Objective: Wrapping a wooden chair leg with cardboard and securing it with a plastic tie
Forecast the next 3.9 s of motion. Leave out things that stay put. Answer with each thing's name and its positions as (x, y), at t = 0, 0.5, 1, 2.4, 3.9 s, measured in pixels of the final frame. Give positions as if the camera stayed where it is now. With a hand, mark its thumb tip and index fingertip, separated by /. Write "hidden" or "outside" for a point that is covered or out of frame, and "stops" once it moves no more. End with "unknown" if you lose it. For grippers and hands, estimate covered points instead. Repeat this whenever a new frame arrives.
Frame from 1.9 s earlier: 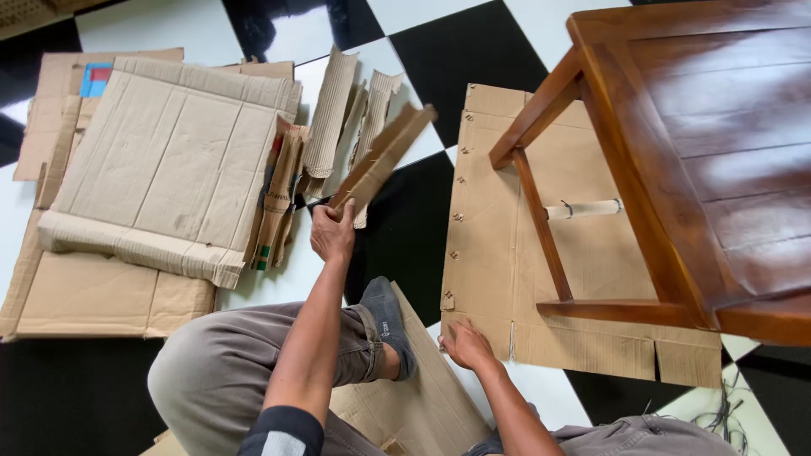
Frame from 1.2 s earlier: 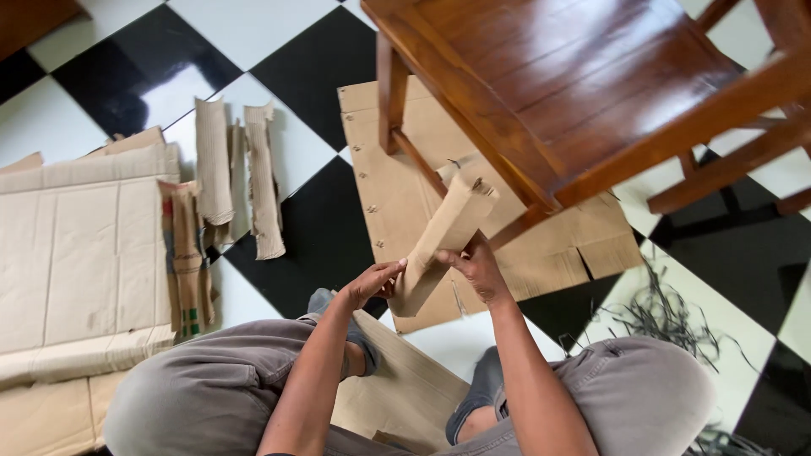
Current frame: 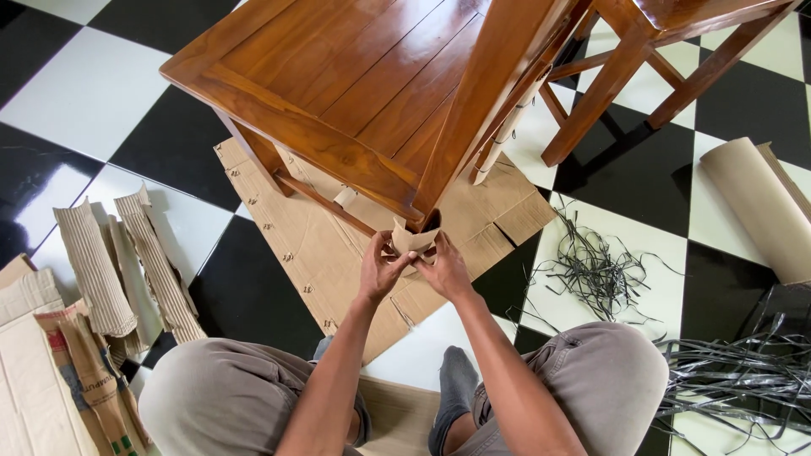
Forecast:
left hand: (420, 253)/(399, 233) (446, 245)/(409, 206) (435, 236)/(427, 213) (446, 294)/(440, 287) (437, 304)/(437, 302)
right hand: (412, 258)/(427, 229) (421, 252)/(429, 216) (410, 246)/(412, 235) (477, 309)/(484, 302) (528, 275)/(526, 256)

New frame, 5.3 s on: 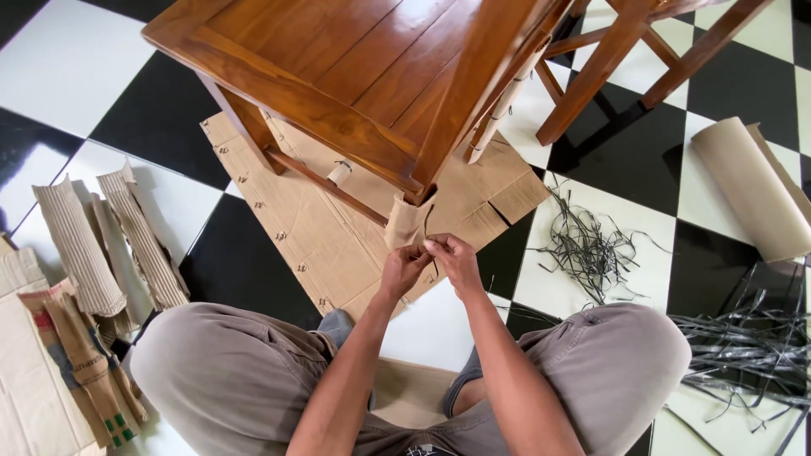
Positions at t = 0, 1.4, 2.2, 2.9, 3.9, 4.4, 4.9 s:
black plastic tie: (428, 238) (418, 195) (401, 212) (411, 206) (405, 220) stops
left hand: (433, 257)/(432, 260) (393, 197)/(392, 192) (389, 210)/(396, 215) (402, 203)/(405, 207) (410, 215)/(407, 220) (409, 228)/(409, 227) (398, 225)/(400, 220)
right hand: (423, 243)/(424, 241) (437, 203)/(428, 190) (400, 216)/(428, 204) (419, 212)/(416, 211) (400, 235)/(405, 246) (402, 217)/(407, 217) (408, 217)/(407, 217)

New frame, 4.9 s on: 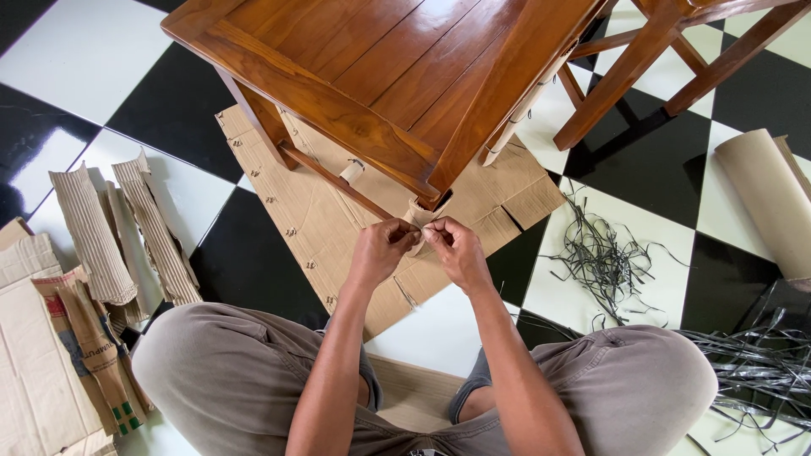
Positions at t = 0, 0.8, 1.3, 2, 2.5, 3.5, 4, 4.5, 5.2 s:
left hand: (414, 240)/(416, 235) (421, 234)/(418, 238) (409, 214)/(414, 225) (419, 231)/(419, 231) (419, 236)/(417, 227) (407, 227)/(408, 223) (408, 232)/(409, 230) (414, 228)/(416, 230) (426, 241)/(423, 242)
right hand: (424, 233)/(423, 232) (428, 239)/(420, 231) (429, 234)/(429, 233) (430, 235)/(433, 235) (425, 236)/(422, 231) (437, 237)/(433, 233) (445, 226)/(447, 228) (441, 227)/(440, 231) (429, 236)/(425, 231)

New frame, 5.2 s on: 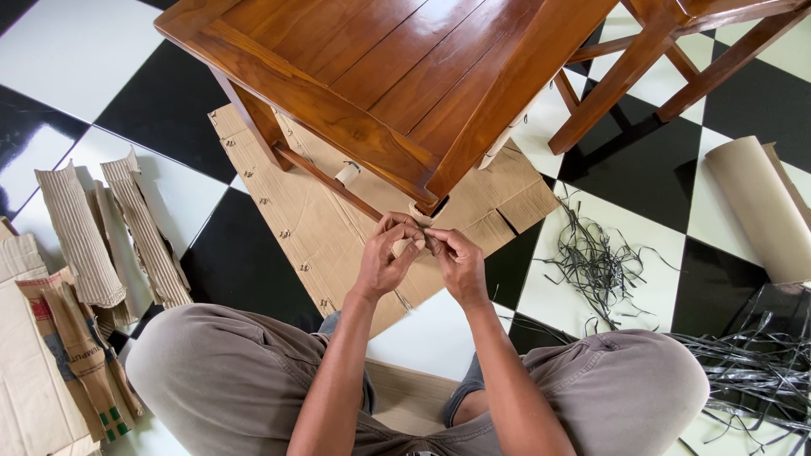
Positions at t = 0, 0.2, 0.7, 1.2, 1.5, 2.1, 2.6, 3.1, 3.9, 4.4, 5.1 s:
left hand: (425, 243)/(421, 244) (423, 239)/(422, 239) (419, 232)/(423, 227) (419, 231)/(423, 228) (418, 229)/(423, 226) (418, 228)/(419, 226) (419, 229)/(420, 229) (417, 228)/(418, 226) (415, 230)/(415, 228) (407, 227)/(408, 223) (408, 221)/(407, 221)

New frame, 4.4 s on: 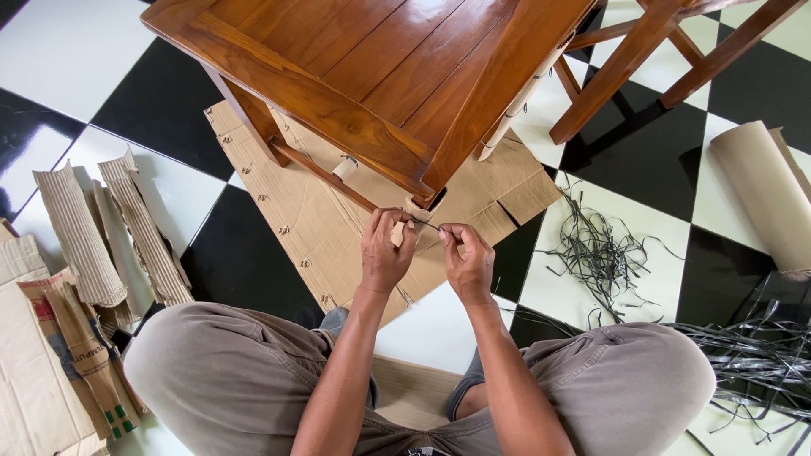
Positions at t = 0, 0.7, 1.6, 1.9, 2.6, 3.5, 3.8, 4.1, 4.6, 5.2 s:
black plastic tie: hidden hidden hidden hidden (561, 271) (442, 294) (453, 285) (454, 278) (476, 235) (437, 214)
left hand: (408, 225)/(409, 221) (410, 219)/(409, 220) (406, 223)/(394, 202) (411, 255)/(406, 255) (439, 310)/(436, 307) (442, 274)/(445, 279) (443, 283)/(447, 281) (441, 280)/(445, 279) (418, 258)/(418, 254) (402, 219)/(411, 216)
right hand: (440, 230)/(439, 229) (440, 232)/(441, 235) (429, 242)/(432, 221) (479, 251)/(483, 239) (539, 286)/(551, 271) (445, 298)/(437, 291) (459, 289)/(454, 284) (478, 270)/(473, 264) (473, 245)/(469, 246) (425, 216)/(427, 217)

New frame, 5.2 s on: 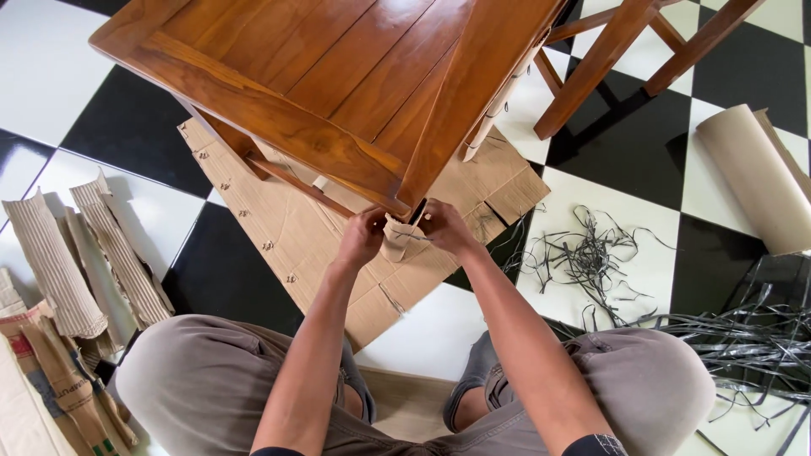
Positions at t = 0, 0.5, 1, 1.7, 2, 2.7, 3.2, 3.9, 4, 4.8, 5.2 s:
black plastic tie: (419, 218) (416, 235) (399, 263) (396, 270) (398, 268) (394, 270) (393, 260) (399, 262) (400, 259) (396, 258) (399, 249)
left hand: (385, 225)/(393, 222) (364, 243)/(364, 244) (391, 255)/(390, 256) (399, 260)/(396, 263) (399, 264)/(396, 265) (398, 276)/(398, 267) (392, 266)/(390, 265) (388, 254)/(392, 261) (392, 255)/(393, 259) (390, 267)/(391, 262) (384, 258)/(384, 257)
right hand: (407, 221)/(410, 222) (417, 238)/(414, 234) (410, 263)/(410, 260) (394, 277)/(395, 281) (400, 269)/(402, 273) (397, 258)/(400, 257) (398, 267)/(392, 265) (402, 262)/(402, 259) (402, 265)/(401, 259) (410, 262)/(407, 258) (416, 254)/(418, 253)

